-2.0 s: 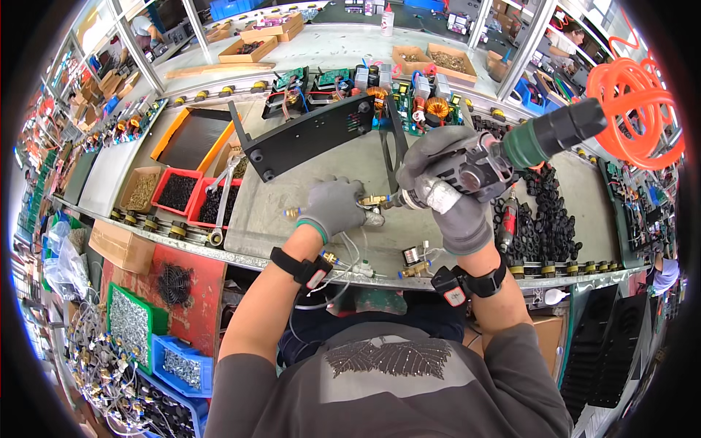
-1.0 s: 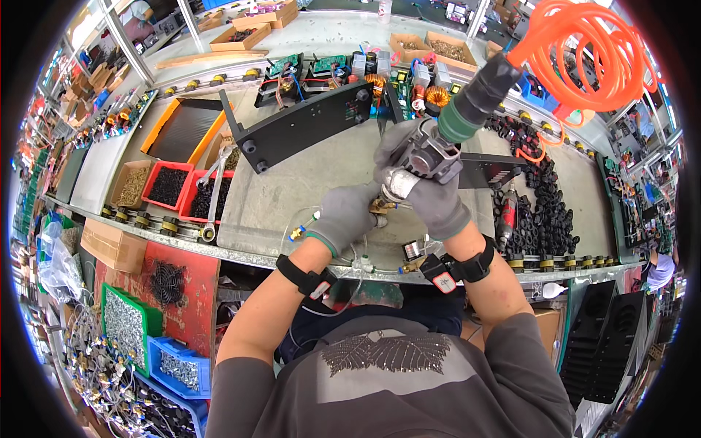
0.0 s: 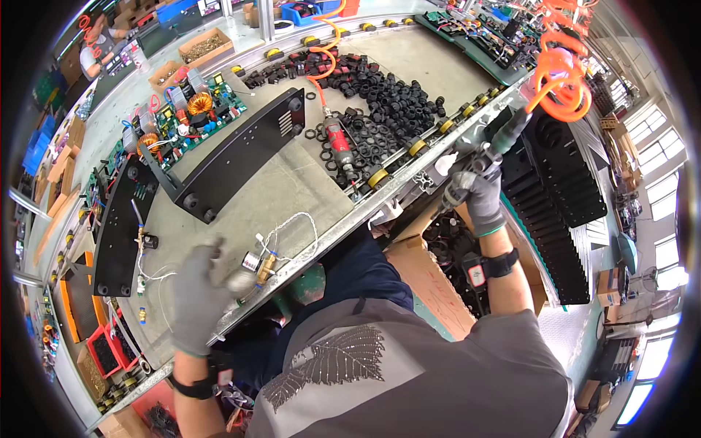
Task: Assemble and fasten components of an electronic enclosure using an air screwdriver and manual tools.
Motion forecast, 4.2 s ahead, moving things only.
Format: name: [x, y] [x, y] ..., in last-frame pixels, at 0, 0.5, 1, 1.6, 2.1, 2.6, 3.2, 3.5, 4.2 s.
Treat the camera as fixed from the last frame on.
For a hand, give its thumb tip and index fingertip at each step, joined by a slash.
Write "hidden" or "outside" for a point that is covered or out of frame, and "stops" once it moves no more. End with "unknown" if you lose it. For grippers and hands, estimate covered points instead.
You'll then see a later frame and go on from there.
green and black air impact wrench: [483, 161] [445, 179] [432, 199] stops
red and silver air screwdriver: [338, 142] [338, 142] [338, 142] [350, 145] [363, 147] [279, 219] stops
brass solenoid valve with tube and looped white wire: [261, 265] [229, 248] [195, 247] stops
small steel open-end wrench: [108, 316] [108, 316] [108, 316] [108, 316] [115, 302] [104, 306] hidden hidden [117, 338]
left hand: [246, 281]/[216, 244] [245, 262]/[217, 230] [201, 272]/[179, 244] [128, 355]/[127, 348] [106, 298]/[104, 303] [113, 324]/[114, 318] [115, 292]/[111, 276] [117, 298]/[118, 280] [90, 301]/[95, 292]
right hand: [459, 177]/[462, 151] [422, 194]/[430, 169] [456, 187]/[469, 169] [364, 141]/[342, 138] [388, 140]/[370, 124] [315, 222]/[294, 203] stops

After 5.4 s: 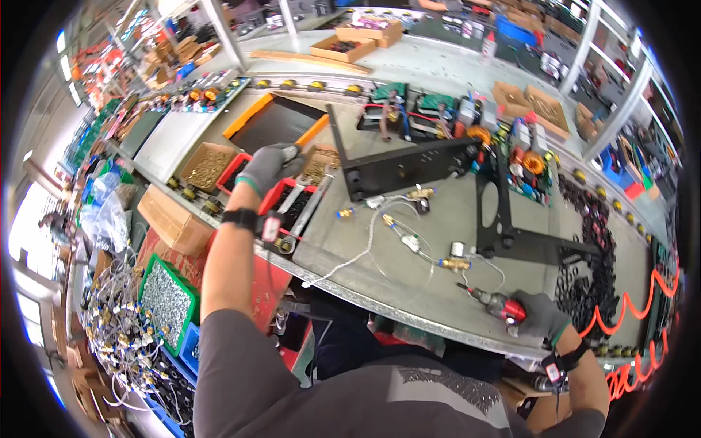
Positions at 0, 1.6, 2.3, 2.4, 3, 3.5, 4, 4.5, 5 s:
red and silver air screwdriver: [504, 308] [474, 329] [489, 328] [488, 329] [489, 330] [489, 327] [488, 330] [519, 330] [543, 343]
handful of small brass screws: [294, 160] [442, 264] [465, 253] [465, 256] [475, 263] [476, 261] [473, 261] hidden hidden
left hand: [298, 153]/[303, 150] [438, 243]/[443, 229] [460, 239]/[467, 229] [463, 242]/[470, 230] [478, 254]/[483, 238] [473, 248]/[481, 242] [465, 242]/[479, 242] [451, 243]/[450, 225] [438, 267]/[455, 234]
right hand: [510, 332]/[513, 301] [465, 361]/[465, 340] [479, 359]/[476, 340] [480, 360]/[476, 339] [478, 364]/[477, 343] [477, 361]/[480, 338] [477, 362]/[481, 343] [501, 365]/[504, 338] [523, 372]/[530, 349]

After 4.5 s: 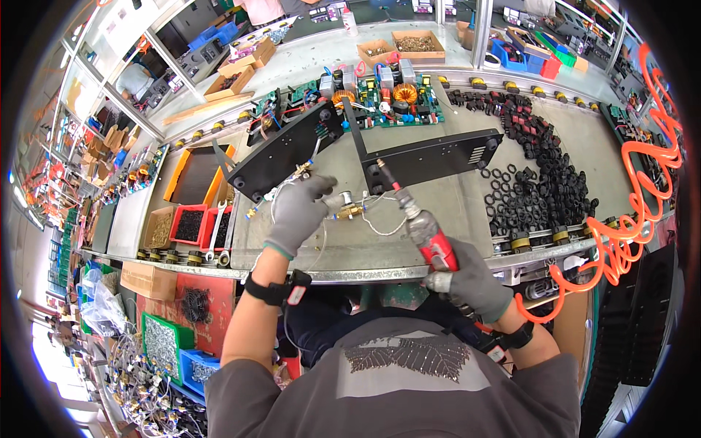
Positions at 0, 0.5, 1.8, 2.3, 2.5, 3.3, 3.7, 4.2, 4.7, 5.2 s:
red and silver air screwdriver: [433, 243] [475, 246] [479, 233] [471, 223] [470, 221] [468, 219] [471, 217] [474, 214] [479, 227] [443, 265]
brass solenoid valve with tube and looped white wire: [349, 206] [344, 204] [436, 129] [445, 129] [443, 129] [440, 128] [438, 128] [441, 128] [448, 126] [443, 130]
left hand: [335, 196]/[332, 183] [343, 223]/[347, 189] [424, 133]/[432, 133] [434, 128]/[433, 130] [431, 126]/[431, 130] [425, 125]/[429, 129] [423, 125]/[427, 127] [426, 129]/[433, 126] [442, 125]/[441, 120] [297, 248]/[297, 235]
right hand: [427, 285]/[425, 258] [465, 285]/[465, 259] [476, 260]/[475, 261] [465, 247]/[466, 253] [465, 246]/[463, 251] [463, 246]/[462, 248] [466, 240]/[461, 247] [472, 230]/[461, 247] [478, 252]/[468, 255] [448, 290]/[440, 280]

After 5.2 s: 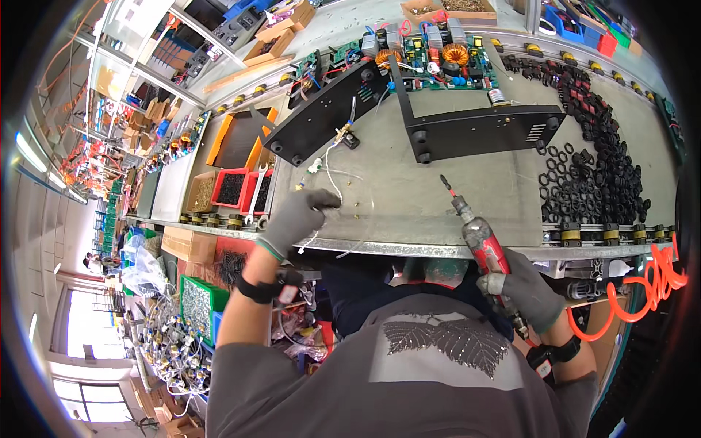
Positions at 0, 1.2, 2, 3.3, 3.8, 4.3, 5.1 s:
red and silver air screwdriver: [486, 251] [467, 238] [518, 236] [521, 201] [529, 225] [510, 277] [397, 248]
brass solenoid valve with tube and looped white wire: [496, 97] [496, 97] [496, 97] [488, 93] [485, 95] [515, 153] [508, 177]
black L-shaped enclosure panel with fan cutout: [483, 131] [483, 131] [483, 131] [483, 131] [483, 131] [496, 149] [482, 161]
left hand: [336, 216]/[337, 201] [413, 157]/[417, 164] [444, 104]/[443, 101] [476, 99]/[477, 95] [494, 100]/[478, 98] [512, 183]/[513, 134] [343, 190]/[342, 179]
right hand: [487, 280]/[481, 266] [461, 276]/[459, 260] [510, 270]/[503, 254] [515, 226]/[506, 235] [521, 252]/[517, 256] [500, 312]/[509, 301] [389, 280]/[389, 263]

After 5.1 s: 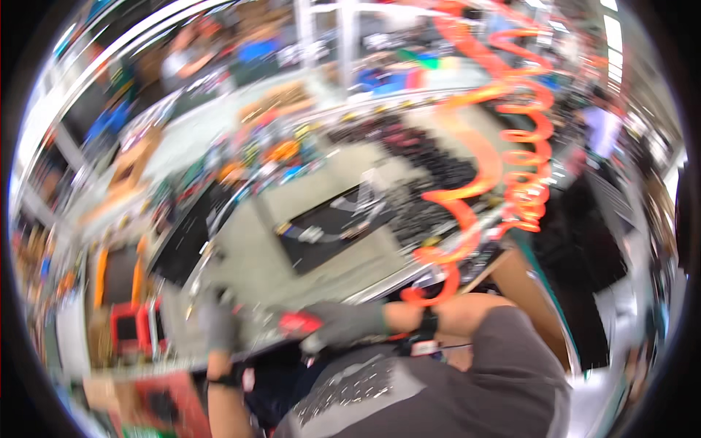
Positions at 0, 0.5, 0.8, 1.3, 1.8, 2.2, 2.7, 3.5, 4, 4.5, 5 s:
red and silver air screwdriver: [296, 323] [266, 322] [277, 321] [289, 316] [307, 300] [318, 289] [318, 291] [309, 297] [310, 298] [316, 298] [267, 283]
brass solenoid valve with tubes and long white wire: [216, 251] [216, 251] [216, 251] [216, 251] [216, 251] [216, 251] [216, 251] [199, 256] [82, 161] [189, 218] [189, 222]
left hand: [229, 300]/[225, 290] [190, 298]/[201, 296] [206, 300]/[218, 302] [218, 292]/[226, 289] [201, 262]/[188, 248] [190, 243]/[178, 225] [190, 253]/[181, 234] [177, 249]/[194, 235] [91, 170]/[91, 138] [180, 229]/[189, 210] [179, 237]/[188, 216]
right hand: [304, 349]/[296, 339] [288, 350]/[286, 333] [294, 348]/[292, 333] [305, 344]/[306, 330] [316, 327]/[308, 308] [328, 319]/[321, 298] [330, 317]/[320, 300] [320, 324]/[317, 307] [321, 326]/[319, 313] [326, 324]/[321, 306] [278, 310]/[283, 308]

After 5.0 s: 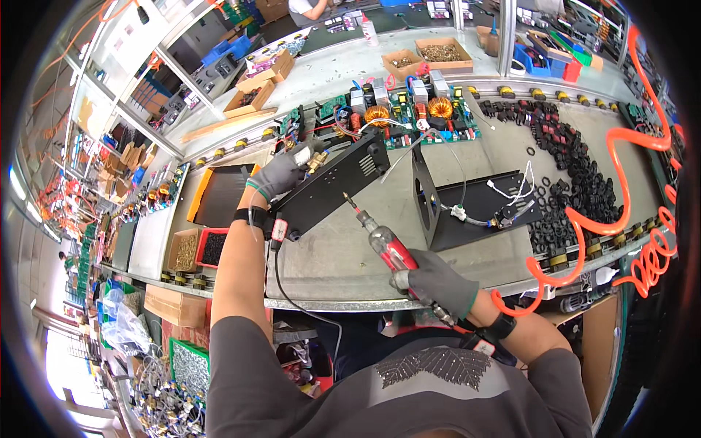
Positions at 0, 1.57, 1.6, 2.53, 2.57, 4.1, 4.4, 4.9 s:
red and silver air screwdriver: [393, 252] [376, 236] [376, 236] [370, 233] [369, 233] [397, 274] [403, 286] [401, 290]
brass solenoid valve with tubes and long white wire: [314, 160] [325, 165] [325, 166] [325, 165] [325, 165] [335, 167] stops
left hand: [300, 173]/[314, 154] [327, 160]/[338, 165] [327, 160]/[337, 165] [328, 162]/[338, 164] [328, 162]/[338, 164] [331, 234]/[337, 232] [340, 230]/[348, 233] [339, 237]/[348, 237]
right hand: [397, 284]/[400, 281] [372, 259]/[377, 262] [372, 259]/[376, 261] [366, 251]/[371, 257] [365, 252]/[371, 256] [397, 300]/[401, 294] [404, 314]/[411, 305] [404, 317]/[406, 307]

